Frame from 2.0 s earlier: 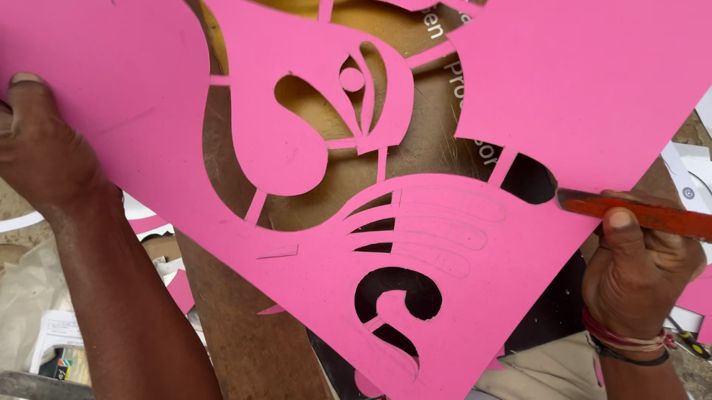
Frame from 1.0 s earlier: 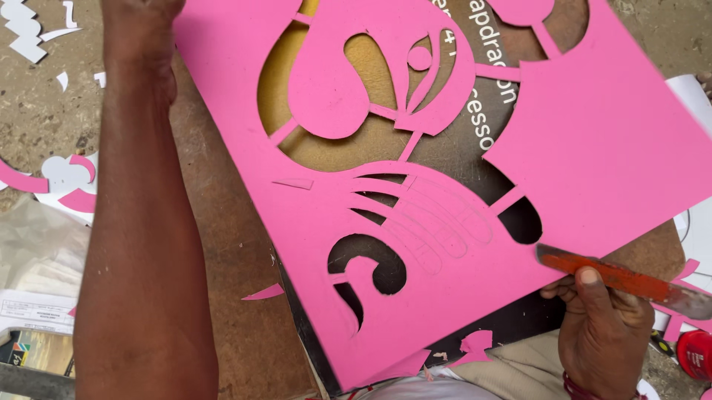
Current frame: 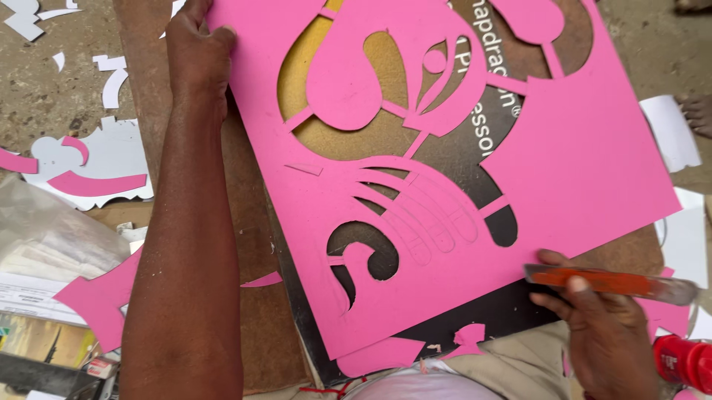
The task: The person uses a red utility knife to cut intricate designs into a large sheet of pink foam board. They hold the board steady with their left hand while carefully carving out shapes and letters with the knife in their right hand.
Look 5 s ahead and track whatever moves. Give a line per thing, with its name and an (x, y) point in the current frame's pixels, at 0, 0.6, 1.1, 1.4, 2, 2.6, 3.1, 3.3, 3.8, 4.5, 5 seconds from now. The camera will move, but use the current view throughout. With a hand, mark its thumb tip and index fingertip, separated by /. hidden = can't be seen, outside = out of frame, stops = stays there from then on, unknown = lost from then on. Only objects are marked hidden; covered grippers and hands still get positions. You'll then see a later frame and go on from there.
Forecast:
large pink foam board with cutouts: (395, 22) (327, 23) (288, 91) (288, 91) (286, 105) (281, 99) (287, 93) stops
red utility knife: (610, 282) (608, 246) (546, 145) (531, 139) (509, 139) (508, 151) (534, 133) (530, 135) (522, 140) (536, 149) (517, 137)
left hand: (232, 34)/outside (156, 109)/(96, 59) (136, 248)/(98, 234) (354, 203)/(334, 170) (454, 237)/(421, 176) (456, 234)/(422, 175) (457, 235)/(424, 172) (459, 236)/(424, 172) stops
right hand: (581, 280)/(562, 270) (570, 239)/(553, 227) (512, 148)/(504, 146) (501, 144)/(495, 141) (484, 148)/(481, 140) (483, 164)/(480, 158) (501, 144)/(493, 143) (496, 143)/(492, 141) (494, 151)/(490, 148) (499, 156)/(493, 153) (486, 145)/(482, 141)

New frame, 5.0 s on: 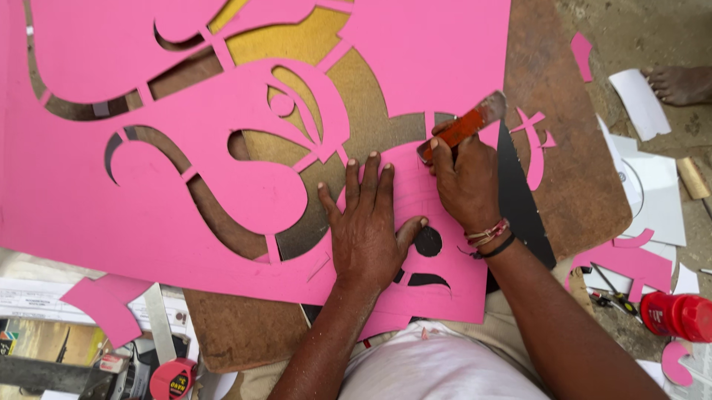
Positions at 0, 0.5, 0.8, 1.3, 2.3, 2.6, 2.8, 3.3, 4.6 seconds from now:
red utility knife: (462, 128) (460, 138) (474, 125) (472, 122) (481, 157) (473, 153) (469, 149) (459, 160) (474, 149)
right hand: (435, 138)/(432, 135) (437, 156)/(435, 154) (448, 138)/(445, 135) (445, 134)/(442, 130) (446, 163)/(441, 159) (442, 163)/(437, 160) (439, 159)/(438, 157) (437, 176)/(436, 172) (445, 159)/(445, 163)

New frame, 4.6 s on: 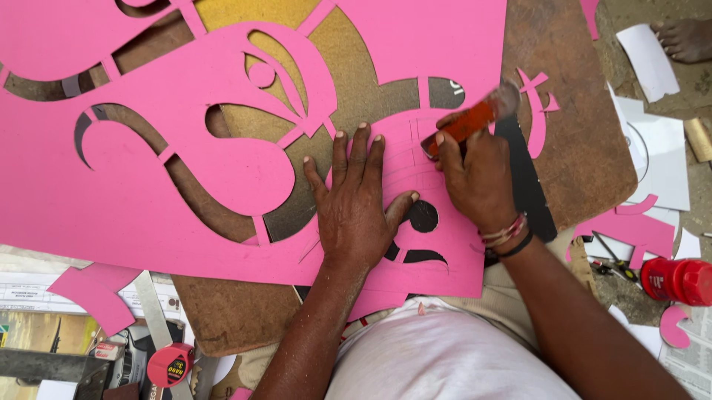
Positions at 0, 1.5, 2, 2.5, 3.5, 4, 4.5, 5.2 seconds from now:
red utility knife: (469, 121) (464, 152) (462, 169) (482, 154) (465, 165) (473, 156) (459, 151) (481, 153)
right hand: (439, 133)/(439, 136) (435, 165)/(434, 157) (437, 180)/(434, 177) (454, 165)/(449, 159) (442, 179)/(439, 178) (444, 170)/(439, 166) (435, 167)/(432, 164) (453, 164)/(448, 159)

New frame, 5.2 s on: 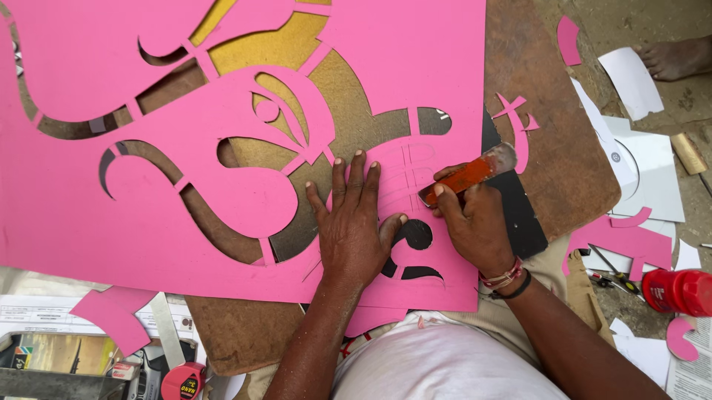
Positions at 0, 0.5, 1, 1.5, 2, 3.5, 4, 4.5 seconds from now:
red utility knife: (467, 176) (466, 177) (453, 182) (455, 148) (451, 144) (449, 133) (490, 156) (500, 142)
left hand: (404, 220)/(372, 165) (406, 221)/(371, 166) (404, 222)/(374, 167) (406, 220)/(373, 165) (407, 220)/(373, 166) (404, 218)/(373, 163) (404, 220)/(373, 167) (134, 280)/(85, 281)
right hand: (442, 187)/(437, 182) (436, 187)/(434, 182) (436, 198)/(434, 197) (431, 162)/(428, 158) (423, 160)/(424, 156) (430, 152)/(427, 152) (453, 167)/(447, 162) (475, 145)/(466, 149)

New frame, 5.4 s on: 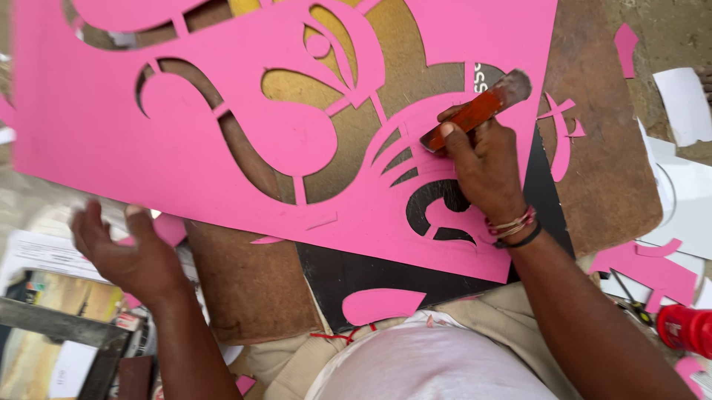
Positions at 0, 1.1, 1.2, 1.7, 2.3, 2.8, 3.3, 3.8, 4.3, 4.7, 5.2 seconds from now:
red utility knife: (476, 111) (445, 111) (448, 113) (474, 123) (461, 128) (458, 141) (485, 132) (480, 96) (447, 87) (432, 77) (463, 92)
left hand: (142, 201)/(106, 192) (420, 187)/(390, 132) (420, 186)/(390, 132) (419, 186)/(390, 131) (417, 189)/(390, 131) (416, 187)/(388, 131) (418, 188)/(390, 131) (420, 188)/(386, 131) stops
right hand: (449, 123)/(444, 118) (425, 130)/(425, 129) (427, 133)/(427, 133) (442, 139)/(437, 137) (435, 146)/(436, 143) (434, 161)/(435, 157) (449, 146)/(443, 144) (450, 109)/(445, 105) (420, 103)/(419, 100) (415, 100)/(414, 98) (432, 109)/(431, 114)

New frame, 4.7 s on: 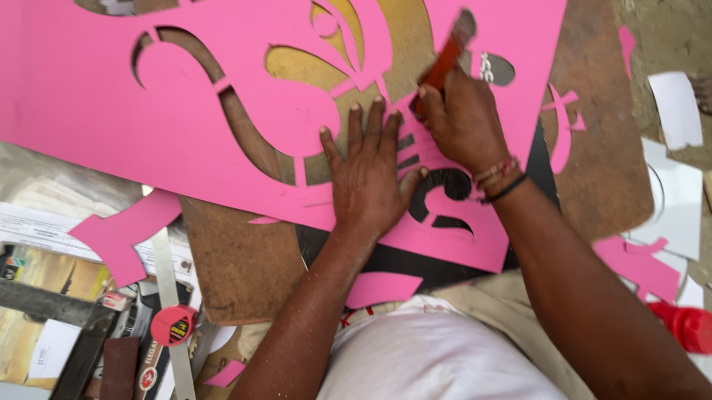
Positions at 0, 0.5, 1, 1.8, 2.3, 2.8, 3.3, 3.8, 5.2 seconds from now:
large pink foam board with cutouts: (285, 27) (282, 20) (281, 24) (287, 25) (286, 26) (296, 19) (282, 19) (297, 27) outside
red utility knife: (443, 64) (473, 82) (467, 94) (467, 104) (475, 122) (475, 135) (628, 10) (611, 5) (629, 238)
left hand: (420, 175)/(391, 116) (421, 174)/(392, 113) (423, 172)/(390, 114) (423, 173)/(393, 114) (422, 173)/(392, 114) (425, 174)/(399, 113) (245, 182)/(188, 150) (106, 161)/(92, 142) (248, 69)/(224, 14)
right hand: (424, 87)/(422, 85) (441, 97)/(438, 102) (439, 110)/(438, 108) (444, 121)/(443, 121) (447, 134)/(445, 130) (453, 151)/(450, 148) (592, 19)/(583, 19) (573, 16)/(562, 19) (605, 224)/(590, 216)

